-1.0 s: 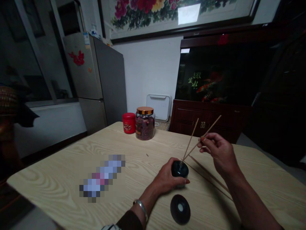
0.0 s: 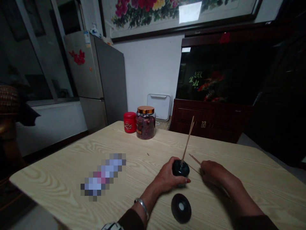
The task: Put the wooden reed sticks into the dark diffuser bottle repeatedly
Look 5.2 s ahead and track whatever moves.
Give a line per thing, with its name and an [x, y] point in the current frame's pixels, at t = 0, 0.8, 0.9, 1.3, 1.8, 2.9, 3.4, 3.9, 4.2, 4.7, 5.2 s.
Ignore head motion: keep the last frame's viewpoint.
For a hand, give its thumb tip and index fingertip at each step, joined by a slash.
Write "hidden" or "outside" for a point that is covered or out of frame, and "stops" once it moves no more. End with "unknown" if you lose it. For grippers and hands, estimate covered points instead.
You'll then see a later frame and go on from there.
wooden reed stick: [200, 164] [214, 133] [212, 132] [200, 135] [189, 141] hidden hidden hidden hidden hidden hidden
wooden reed stick: hidden hidden hidden hidden hidden [205, 172] [216, 138] [203, 138] [191, 143] [191, 140] hidden
right hand: [207, 177]/[204, 175] [214, 134]/[215, 134] [211, 135]/[212, 135] [198, 139]/[199, 140] [187, 154]/[188, 154] [211, 173]/[210, 172] [218, 136]/[220, 136] [200, 139]/[203, 142] [188, 151]/[190, 153] [205, 166]/[206, 168] [209, 173]/[209, 175]

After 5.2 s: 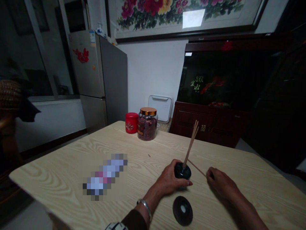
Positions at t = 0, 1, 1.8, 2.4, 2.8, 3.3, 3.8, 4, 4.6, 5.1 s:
wooden reed stick: [205, 176] [229, 149] [200, 148] [200, 147] [200, 147] [200, 147] hidden hidden hidden hidden
wooden reed stick: hidden [207, 178] [207, 178] [206, 175] [204, 167] [219, 156] [219, 151] [223, 149] [196, 146] [202, 137]
right hand: [209, 176]/[209, 179] [226, 150]/[229, 149] [196, 155]/[193, 156] [211, 177]/[211, 181] [208, 170]/[208, 173] [219, 157]/[218, 154] [215, 153]/[216, 153] [217, 152]/[216, 151] [191, 156]/[190, 156] [188, 165]/[189, 158]

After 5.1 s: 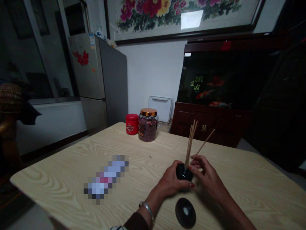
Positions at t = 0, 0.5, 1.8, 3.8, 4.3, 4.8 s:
dark diffuser bottle: [184, 174] [185, 167] [195, 155] [182, 165] [183, 167] [183, 168]
bunch of wooden reed sticks: [191, 143] [191, 143] [191, 143] [192, 137] [208, 162] [205, 172]
left hand: [194, 188]/[185, 166] [186, 184]/[177, 155] [189, 161]/[185, 139] [189, 180]/[184, 158] [191, 181]/[183, 162] [191, 181]/[184, 162]
right hand: [190, 166]/[191, 159] [185, 168]/[185, 158] [233, 158]/[222, 138] [181, 151]/[178, 154] [212, 167]/[214, 169] [200, 191]/[196, 181]

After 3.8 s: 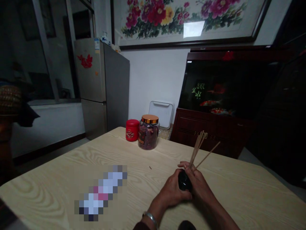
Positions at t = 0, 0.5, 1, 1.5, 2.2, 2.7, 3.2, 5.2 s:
dark diffuser bottle: [185, 181] [186, 183] [186, 184] [186, 183] [184, 182] [184, 182] [185, 183] [191, 208]
round dark bottle cap: [187, 226] [187, 226] [187, 226] [203, 187] [189, 172] [188, 174] [188, 175] [195, 192]
bunch of wooden reed sticks: [196, 151] [213, 179] [210, 191] [210, 191] hidden hidden hidden [211, 192]
left hand: [193, 200]/[187, 173] [195, 202]/[186, 177] [196, 201]/[187, 177] [193, 200]/[187, 177] [195, 201]/[188, 175] [195, 199]/[187, 174] [195, 200]/[187, 176] [178, 170]/[175, 176]
right hand: [185, 167]/[180, 168] [218, 185]/[219, 187] [206, 215]/[201, 202] [203, 195]/[199, 173] [189, 177]/[191, 164] [192, 183]/[195, 160] [198, 181]/[200, 161] [210, 184]/[211, 193]

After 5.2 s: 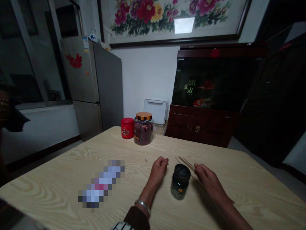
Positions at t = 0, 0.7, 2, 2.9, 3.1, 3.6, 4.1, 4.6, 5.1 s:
dark diffuser bottle: [180, 186] [180, 186] [179, 184] [178, 179] [177, 179] [177, 177] [176, 177] [176, 176] [175, 173]
round dark bottle cap: [182, 173] [182, 173] [181, 172] [180, 170] [180, 169] [180, 168] [179, 167] [180, 166] [184, 185]
left hand: [170, 158]/[167, 164] [159, 102]/[165, 131] [183, 198]/[184, 173] [184, 191]/[185, 172] [184, 191]/[185, 171] [183, 189]/[183, 169] [183, 189]/[183, 168] [183, 189]/[183, 170] [179, 185]/[179, 166]
right hand: [195, 166]/[196, 174] [285, 104]/[257, 136] [176, 177]/[179, 166] [182, 178]/[176, 155] [180, 174]/[178, 156] [181, 175]/[176, 155] [178, 176]/[175, 153] [179, 172]/[175, 158] [185, 187]/[184, 176]

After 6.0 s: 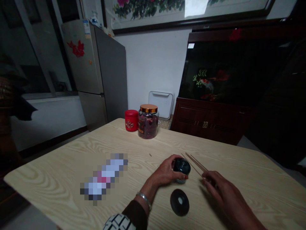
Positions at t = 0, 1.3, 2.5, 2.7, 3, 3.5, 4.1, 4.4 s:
dark diffuser bottle: [181, 169] [183, 172] [183, 178] stops
wooden reed stick: [202, 177] [218, 143] [193, 145] stops
wooden reed stick: hidden hidden hidden [210, 177] [210, 177] [228, 159] [218, 149] [195, 148]
left hand: [187, 180]/[183, 160] [189, 186]/[185, 164] [188, 193]/[184, 167] [188, 195]/[184, 169] stops
right hand: [203, 184]/[200, 183] [210, 152]/[210, 148] [216, 173]/[214, 174] [215, 176]/[212, 177] [215, 176]/[213, 179] [227, 158]/[226, 158] [212, 154]/[213, 155] [195, 161]/[195, 160]

